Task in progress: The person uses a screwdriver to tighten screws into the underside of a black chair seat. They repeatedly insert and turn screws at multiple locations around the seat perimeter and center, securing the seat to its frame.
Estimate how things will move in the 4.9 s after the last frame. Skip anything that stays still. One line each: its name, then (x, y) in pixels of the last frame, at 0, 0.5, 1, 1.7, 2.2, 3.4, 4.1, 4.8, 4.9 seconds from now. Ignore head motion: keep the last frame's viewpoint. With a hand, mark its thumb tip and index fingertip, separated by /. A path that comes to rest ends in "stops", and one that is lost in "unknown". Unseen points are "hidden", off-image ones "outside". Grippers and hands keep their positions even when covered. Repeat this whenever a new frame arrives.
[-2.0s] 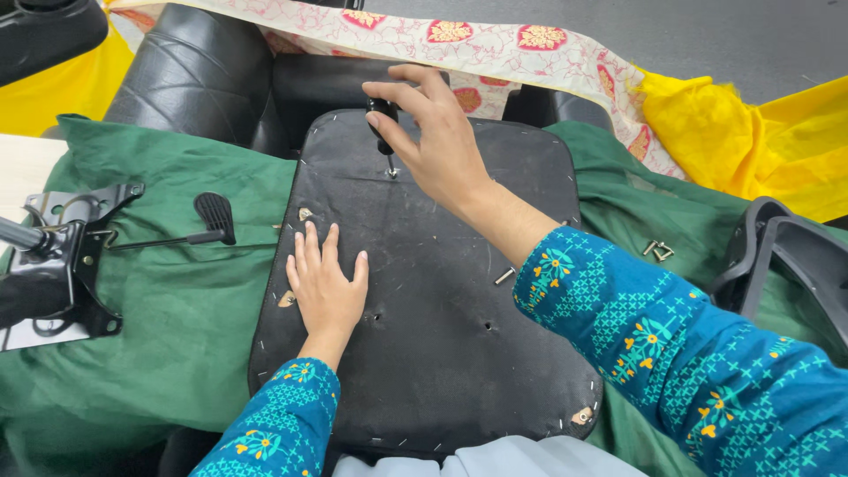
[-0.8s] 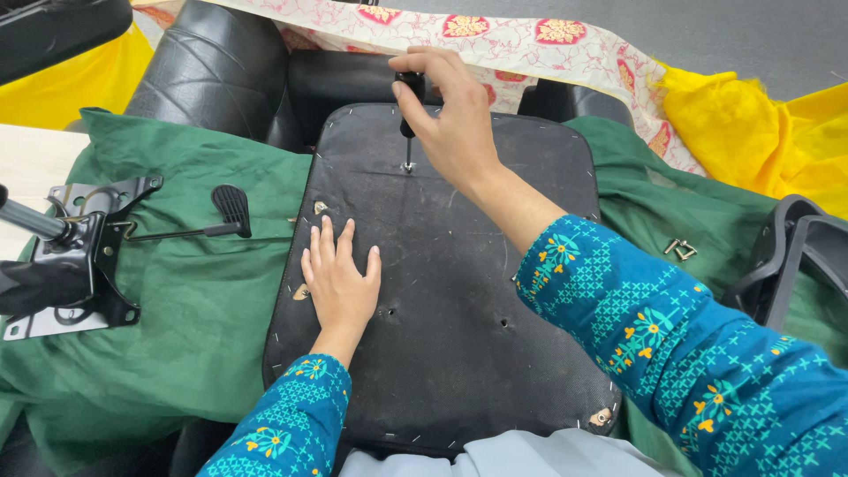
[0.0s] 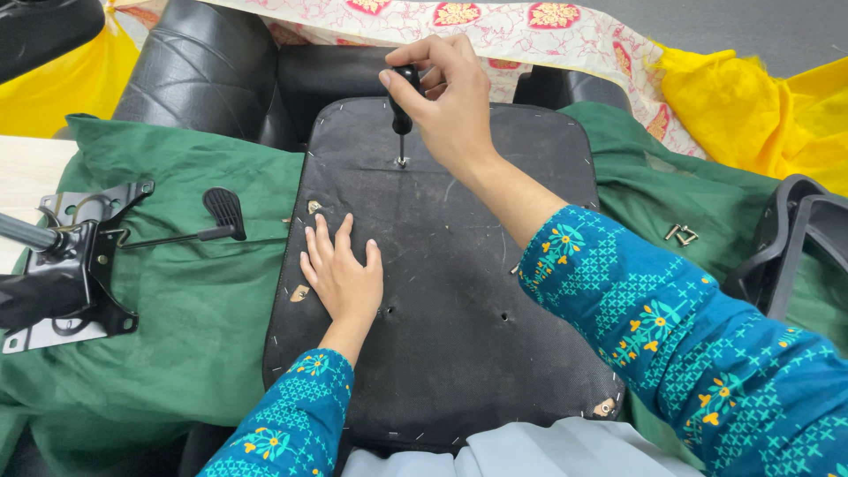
left hand: (371, 244)/(347, 217) (393, 229)/(367, 171) (411, 216)/(391, 153) (394, 218)/(366, 177) (389, 219)/(353, 185) stops

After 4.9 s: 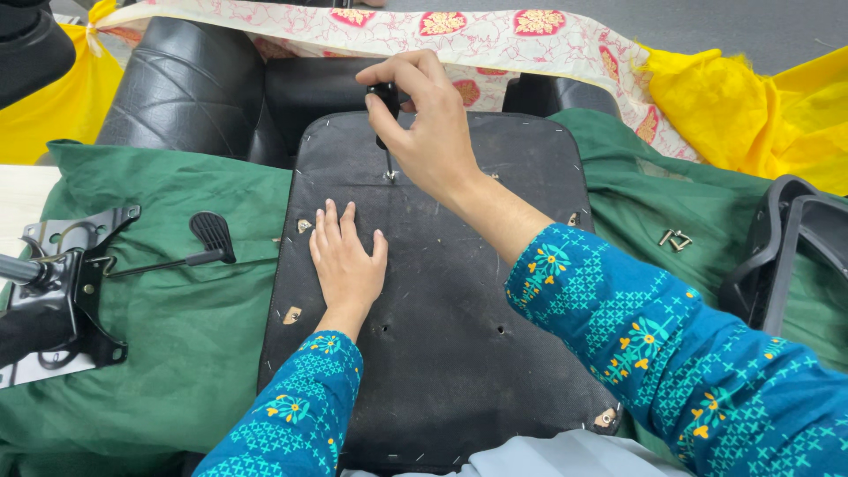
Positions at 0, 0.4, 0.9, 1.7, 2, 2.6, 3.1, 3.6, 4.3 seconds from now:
left hand: (378, 234)/(347, 204) (398, 243)/(357, 202) (384, 236)/(356, 204) stops

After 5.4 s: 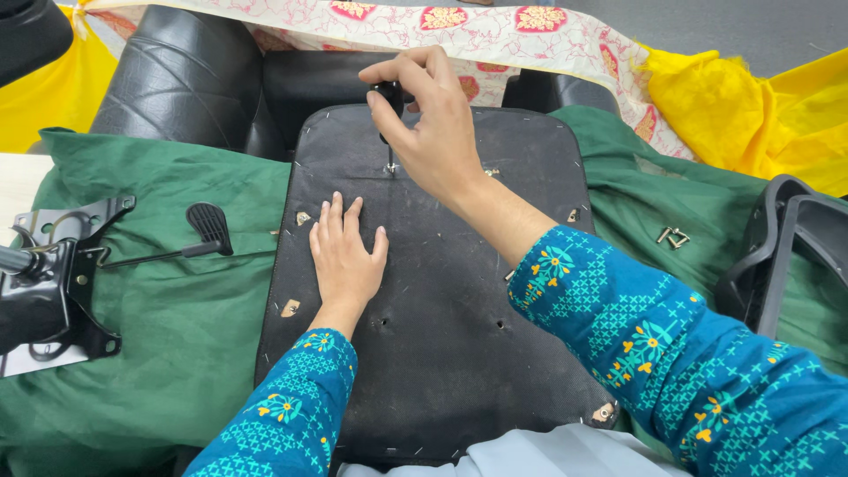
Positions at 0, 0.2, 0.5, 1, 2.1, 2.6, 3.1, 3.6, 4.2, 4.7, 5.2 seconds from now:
left hand: (381, 231)/(355, 199) (381, 231)/(354, 200) (381, 231)/(354, 200) (380, 231)/(354, 199) (381, 232)/(355, 200) (382, 231)/(356, 199) (382, 232)/(356, 200) (382, 231)/(356, 200) (382, 232)/(356, 198) (391, 187)/(347, 147) (399, 125)/(374, 102)
right hand: (375, 100)/(370, 76) (384, 98)/(372, 67) (380, 97)/(384, 79) (374, 97)/(380, 76) (377, 100)/(383, 77) (380, 98)/(385, 70) (395, 88)/(389, 61) (392, 91)/(386, 62) (390, 89)/(383, 61) (375, 101)/(369, 79) (373, 102)/(380, 81)

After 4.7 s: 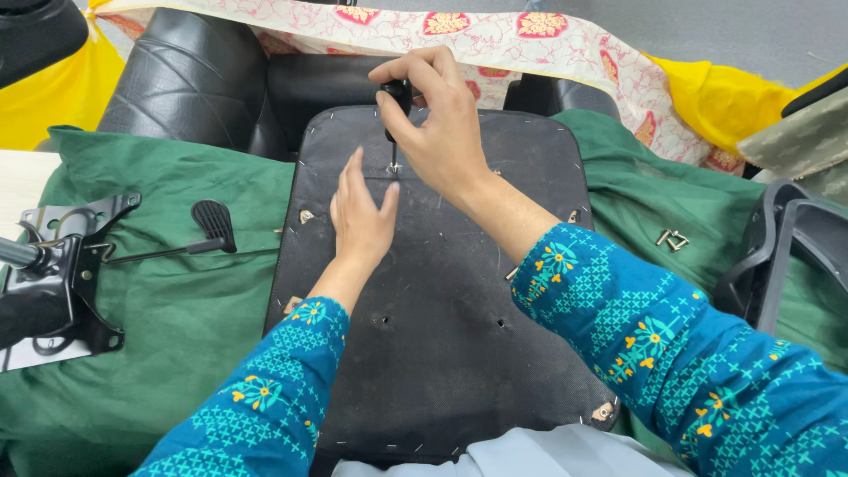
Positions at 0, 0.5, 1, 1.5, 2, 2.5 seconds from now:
left hand: (396, 186)/(354, 147) (405, 125)/(382, 103) (406, 119)/(392, 91) (407, 123)/(382, 107) (411, 122)/(399, 105) (408, 164)/(382, 135)
right hand: (384, 100)/(379, 79) (383, 101)/(389, 81) (383, 79)/(387, 25) (373, 86)/(389, 31) (396, 92)/(395, 56) (400, 89)/(395, 59)

